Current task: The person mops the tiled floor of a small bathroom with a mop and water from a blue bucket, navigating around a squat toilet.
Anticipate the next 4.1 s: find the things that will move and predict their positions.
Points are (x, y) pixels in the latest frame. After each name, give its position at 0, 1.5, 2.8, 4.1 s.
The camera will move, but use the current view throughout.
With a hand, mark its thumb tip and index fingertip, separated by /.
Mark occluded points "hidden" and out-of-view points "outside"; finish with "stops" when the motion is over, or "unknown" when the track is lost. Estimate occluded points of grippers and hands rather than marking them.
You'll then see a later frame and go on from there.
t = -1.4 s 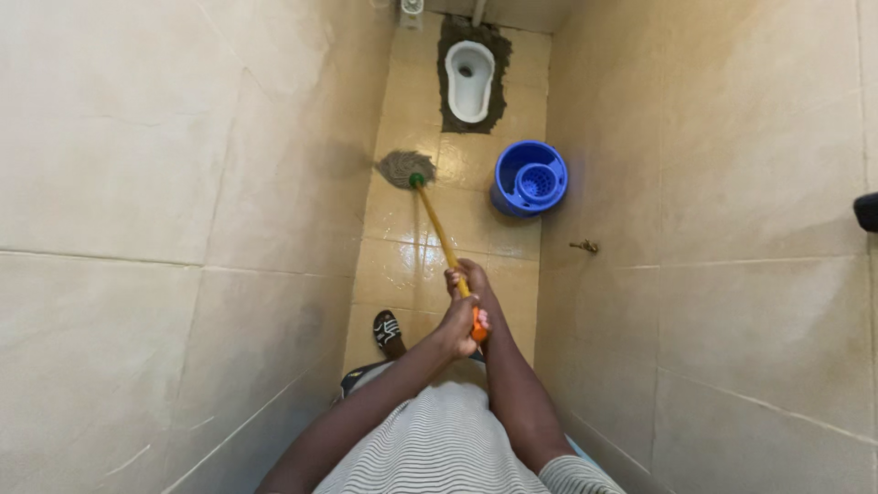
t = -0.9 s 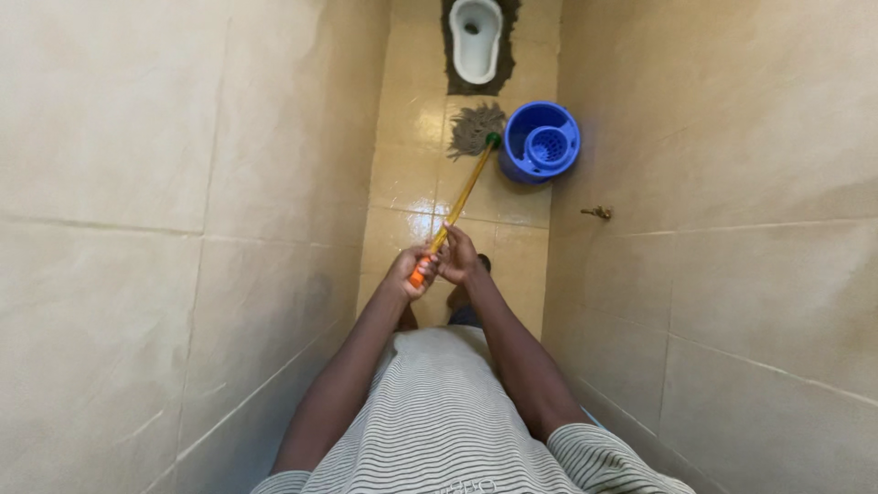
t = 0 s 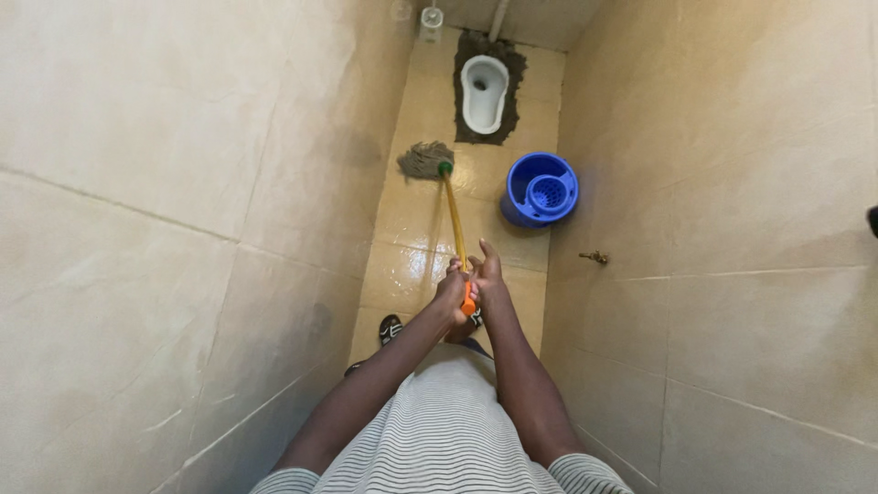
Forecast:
string mop with yellow handle and orange grip: (454, 217) (457, 214) (440, 212) (416, 220)
left hand: (465, 275)/(466, 264) (441, 276)/(437, 269) (433, 282)/(429, 271) (437, 286)/(432, 282)
right hand: (478, 238)/(460, 255) (420, 255)/(431, 244) (419, 255)/(420, 245) (406, 268)/(416, 258)

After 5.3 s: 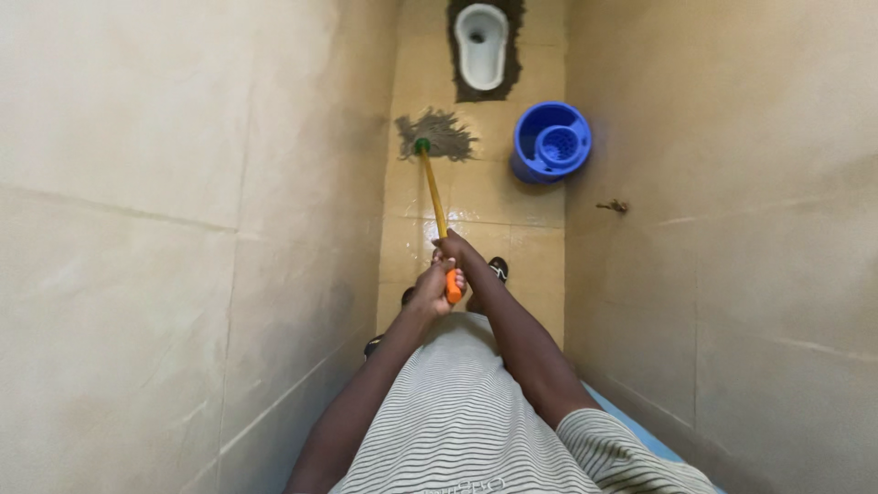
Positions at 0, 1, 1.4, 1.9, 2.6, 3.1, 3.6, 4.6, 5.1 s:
string mop with yellow handle and orange grip: (435, 195) (418, 189) (444, 200) (521, 249) (440, 206) (446, 226) (540, 232) (410, 180) (462, 186)
left hand: (452, 262)/(448, 261) (424, 267)/(423, 265) (482, 279)/(483, 275) (526, 316)/(524, 307) (435, 266)/(435, 264) (512, 248)/(500, 236) (530, 249)/(530, 252) (446, 241)/(438, 234) (516, 233)/(509, 227)
right hand: (424, 237)/(432, 232) (407, 250)/(422, 231) (453, 249)/(454, 253) (512, 271)/(510, 281) (425, 231)/(421, 241) (486, 240)/(471, 241) (533, 235)/(515, 237) (445, 218)/(427, 235) (495, 218)/(478, 225)

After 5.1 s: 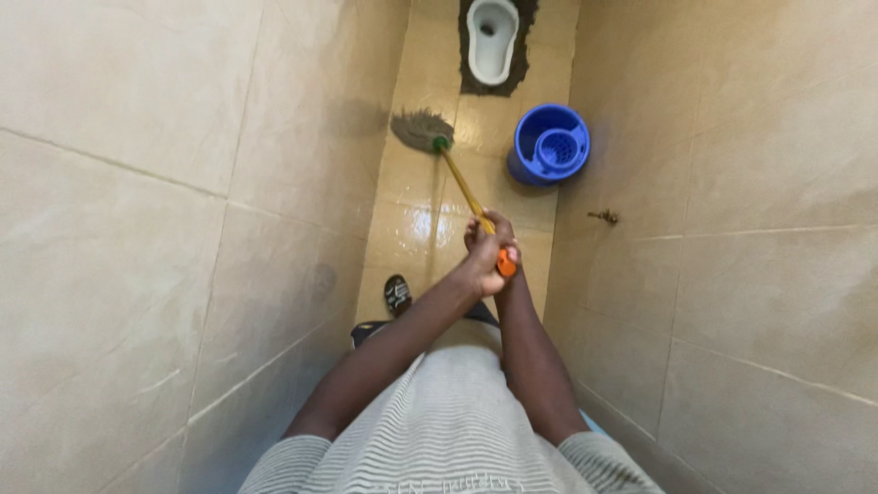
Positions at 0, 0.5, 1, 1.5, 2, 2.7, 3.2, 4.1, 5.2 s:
string mop with yellow handle and orange grip: (462, 184) (478, 194) (421, 188) (503, 231) (464, 212) (467, 202) (437, 197) (448, 207) (508, 264)
left hand: (511, 236)/(504, 230) (455, 254)/(455, 245) (441, 262)/(441, 251) (512, 301)/(508, 300) (450, 281)/(450, 272) (470, 276)/(470, 275) (447, 276)/(438, 261) (432, 280)/(429, 276) (439, 264)/(442, 269)
right hand: (491, 219)/(474, 224) (447, 225)/(443, 231) (426, 222)/(416, 232) (488, 254)/(492, 260) (436, 234)/(439, 243) (454, 234)/(453, 241) (426, 238)/(430, 244) (425, 243)/(428, 237) (468, 251)/(461, 254)

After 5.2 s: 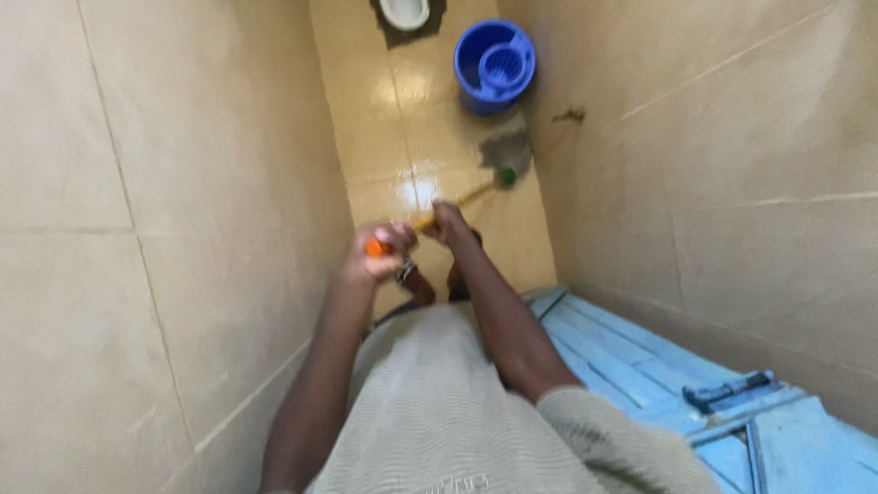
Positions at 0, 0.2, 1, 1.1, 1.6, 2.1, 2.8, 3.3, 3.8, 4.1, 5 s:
string mop with yellow handle and orange grip: (471, 196) (421, 154) (413, 168) (438, 170) (404, 149) (390, 157) (480, 188) (419, 162) (423, 167) (496, 172) (378, 147)
left hand: (395, 222)/(401, 226) (377, 189)/(381, 183) (435, 143)/(438, 147) (444, 148)/(447, 154) (393, 126)/(402, 130) (414, 117)/(418, 115) (436, 177)/(444, 183) (388, 187)/(389, 182) (471, 158)/(469, 165) (489, 159)/(497, 164) (373, 157)/(370, 153)
right hand: (430, 197)/(424, 202) (396, 163)/(383, 176) (431, 120)/(424, 123) (445, 134)/(435, 135) (403, 145)/(395, 144) (390, 129)/(382, 129) (460, 178)/(448, 179) (394, 166)/(389, 173) (482, 177)/(473, 164) (494, 160)/(486, 155) (363, 149)/(344, 160)

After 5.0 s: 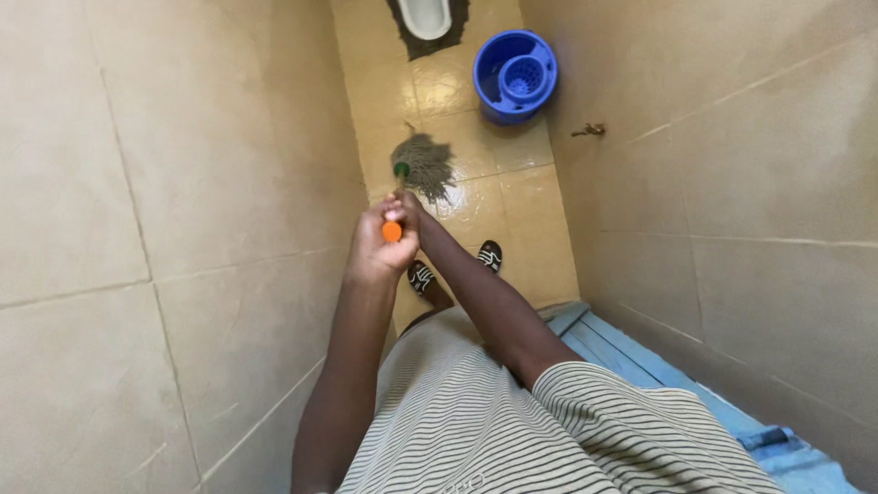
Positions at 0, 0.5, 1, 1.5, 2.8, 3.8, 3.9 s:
string mop with yellow handle and orange grip: (399, 187) (457, 195) (487, 213) (404, 186) (414, 160) (398, 178) (398, 201)
left hand: (393, 200)/(390, 196) (462, 152)/(479, 160) (475, 157)/(477, 171) (421, 204)/(418, 201) (426, 219)/(425, 215) (417, 251)/(417, 239) (405, 277)/(405, 264)
right hand: (387, 187)/(369, 197) (457, 170)/(426, 186) (488, 196)/(483, 207) (407, 200)/(402, 204) (424, 217)/(412, 229) (414, 236)/(400, 254) (407, 246)/(394, 265)

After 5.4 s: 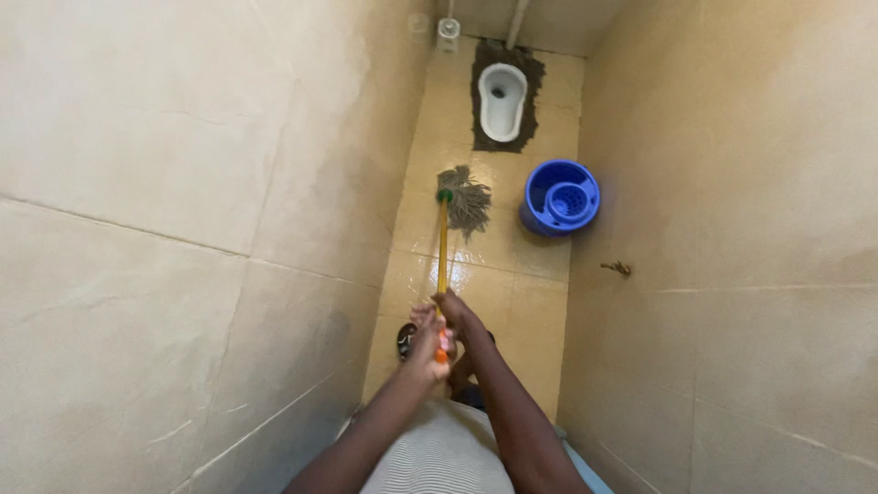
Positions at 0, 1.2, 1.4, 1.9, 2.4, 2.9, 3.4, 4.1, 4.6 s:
string mop with yellow handle and orange grip: (443, 248) (514, 334) (483, 318) (445, 249) (453, 187) (445, 172) (444, 247) (511, 288) (429, 262)
left hand: (439, 313)/(439, 310) (465, 338)/(472, 338) (450, 332)/(452, 331) (456, 306)/(454, 298) (464, 223)/(459, 222) (449, 219)/(450, 220) (465, 321)/(473, 313) (476, 331)/(477, 337) (431, 326)/(430, 326)
right hand: (432, 289)/(415, 299) (488, 331)/(481, 334) (462, 315)/(452, 319) (449, 275)/(427, 289) (483, 282)/(465, 282) (502, 260)/(486, 264) (445, 271)/(441, 280) (484, 300)/(482, 303) (414, 288)/(411, 295)

